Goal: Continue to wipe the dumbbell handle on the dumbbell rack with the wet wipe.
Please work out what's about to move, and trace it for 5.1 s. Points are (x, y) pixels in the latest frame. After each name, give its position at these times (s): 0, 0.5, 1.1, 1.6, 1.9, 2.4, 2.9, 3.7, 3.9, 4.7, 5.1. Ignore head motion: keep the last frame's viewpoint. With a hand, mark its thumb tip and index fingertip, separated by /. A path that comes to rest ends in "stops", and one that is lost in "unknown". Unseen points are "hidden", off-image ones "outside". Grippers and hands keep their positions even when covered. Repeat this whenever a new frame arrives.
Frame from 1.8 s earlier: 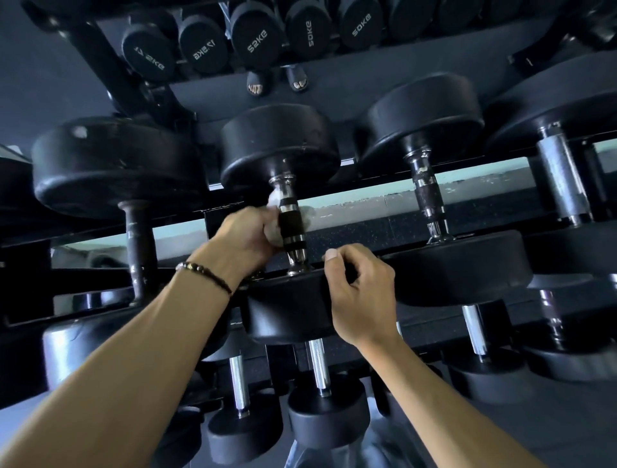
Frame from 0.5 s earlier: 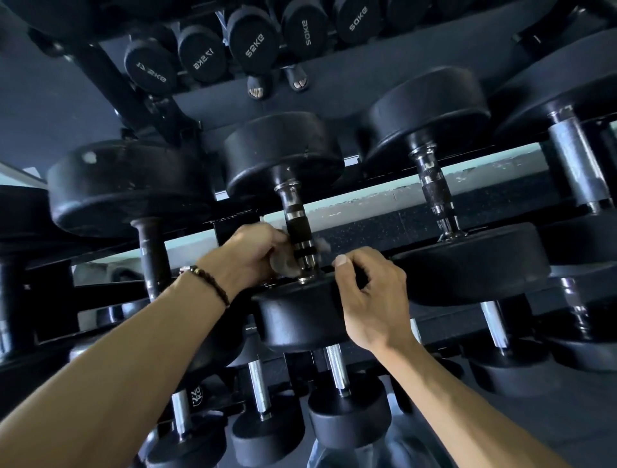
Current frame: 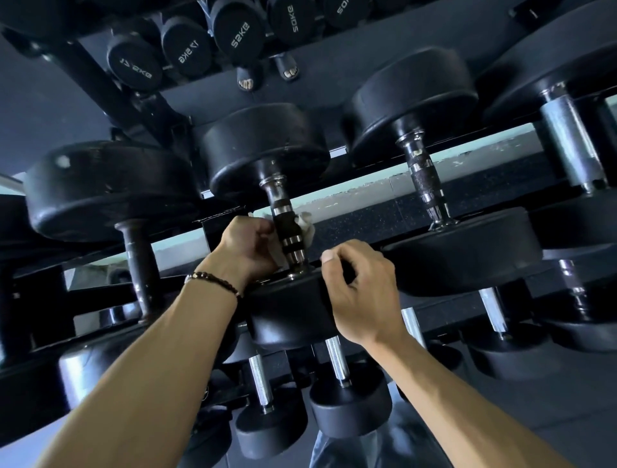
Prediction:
white wet wipe: (297, 232) (296, 242) (272, 222) (294, 255) (237, 273) (189, 447) outside outside outside (143, 261) (136, 267)
left hand: (277, 233)/(302, 221) (277, 237)/(306, 231) (277, 217)/(272, 214) (304, 256)/(287, 258) (244, 277)/(239, 253) outside/(165, 439) outside outside outside (86, 315)/(92, 308) (78, 323)/(97, 308)
right hand: (331, 249)/(330, 274) (331, 249)/(333, 274) (332, 250)/(331, 274) (334, 248)/(335, 274) (325, 252)/(325, 282) (205, 403)/(207, 413) outside outside (8, 424)/(25, 366) (144, 259)/(143, 267) (147, 268)/(137, 279)

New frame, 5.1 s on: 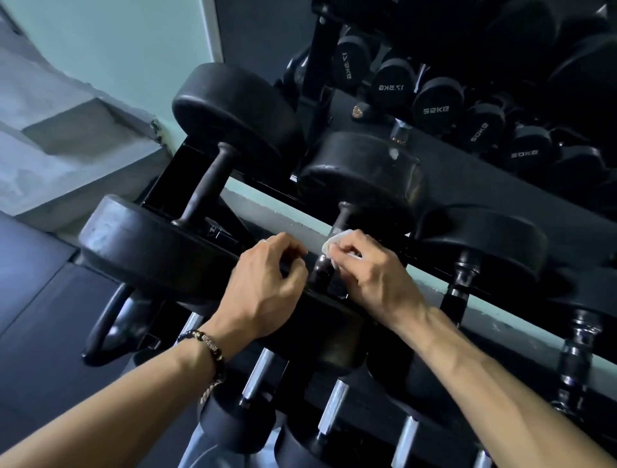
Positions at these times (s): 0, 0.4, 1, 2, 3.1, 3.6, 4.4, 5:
white wet wipe: (336, 244) (329, 247) (323, 266) (339, 228) (329, 248) (342, 216) (338, 227) (333, 240)
left hand: (300, 260)/(306, 255) (288, 258)/(290, 260) (281, 259)/(282, 257) (280, 259)/(283, 263) stops
right hand: (343, 252)/(330, 253) (345, 250)/(327, 249) (324, 275)/(317, 272) (355, 232)/(330, 231) (352, 251)/(327, 253) (358, 222)/(340, 210) (361, 238)/(335, 229) (367, 245)/(327, 243)

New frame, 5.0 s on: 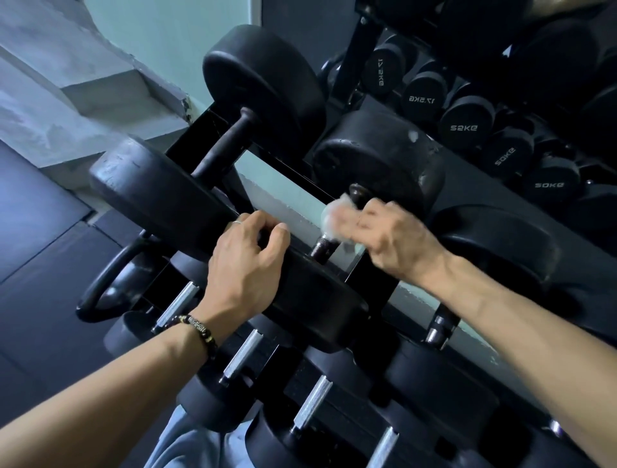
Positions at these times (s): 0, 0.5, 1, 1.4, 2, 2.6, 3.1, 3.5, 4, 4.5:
white wet wipe: (338, 219) (321, 236) (366, 230) (338, 240) (345, 232) (341, 237) (362, 214) (346, 235) (336, 245) (358, 223)
left hand: (281, 222)/(285, 231) (281, 221)/(285, 232) (283, 221)/(287, 233) (282, 223)/(289, 236) (282, 225)/(286, 244) stops
right hand: (372, 229)/(331, 221) (333, 253)/(310, 247) (376, 225)/(376, 213) (334, 234)/(336, 261) (341, 213)/(341, 245) (329, 233)/(331, 240) (354, 201)/(356, 234) (329, 227)/(346, 255) (321, 240)/(336, 255) (335, 231)/(343, 248)

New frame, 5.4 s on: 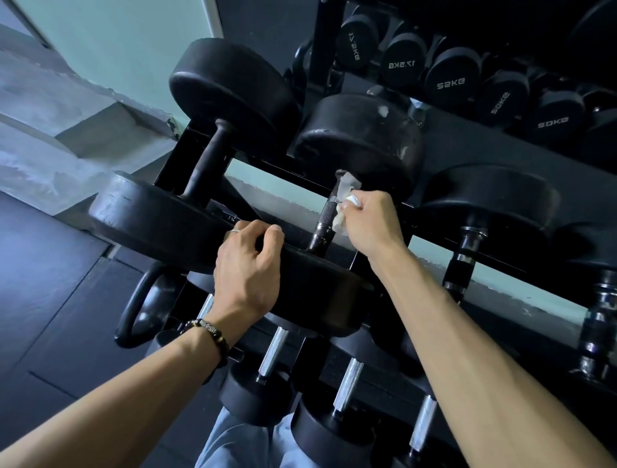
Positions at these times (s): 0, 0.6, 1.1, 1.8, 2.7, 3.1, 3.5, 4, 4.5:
white wet wipe: (345, 201) (348, 209) (324, 240) (324, 241) (333, 222) (369, 225) (375, 207) (365, 203) (340, 201)
left hand: (274, 226)/(284, 241) (273, 225)/(285, 238) (273, 225)/(284, 241) (273, 225)/(284, 241) (272, 225)/(286, 240) (297, 216)/(292, 207) (331, 218)/(333, 213) (353, 203)/(343, 202) (340, 191)/(333, 184)
right hand: (351, 208)/(353, 226) (349, 223)/(343, 222) (344, 249)/(343, 240) (347, 252)/(345, 242) (343, 227)/(337, 226) (378, 239)/(370, 227) (378, 214)/(380, 189) (369, 203)/(372, 192) (349, 194)/(340, 191)

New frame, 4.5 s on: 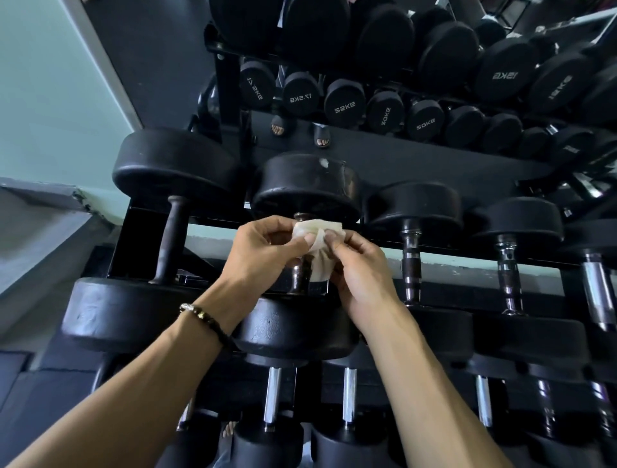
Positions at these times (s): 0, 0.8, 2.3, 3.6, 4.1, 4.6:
white wet wipe: (318, 245) (320, 244) (296, 263) (294, 257) (299, 230) (295, 254)
left hand: (318, 239)/(309, 233) (313, 235)/(314, 244) (300, 249)/(299, 260) (310, 248)/(292, 263) (312, 223)/(302, 240) (304, 246)/(292, 267)
right hand: (320, 236)/(315, 237) (321, 240)/(325, 237) (331, 282)/(321, 289) (326, 287)/(319, 297) stops

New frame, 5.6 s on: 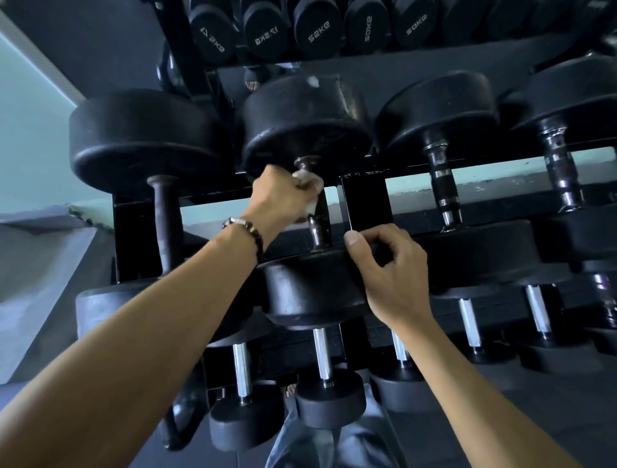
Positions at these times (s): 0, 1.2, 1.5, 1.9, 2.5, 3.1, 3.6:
white wet wipe: (308, 189) (311, 240) (312, 239) (316, 234) (310, 207) (316, 214) (309, 222)
left hand: (322, 183)/(308, 199) (324, 240)/(311, 246) (311, 245)/(309, 251) (308, 240)/(313, 239) (303, 220)/(301, 225) (324, 221)/(312, 226) (308, 238)/(312, 234)

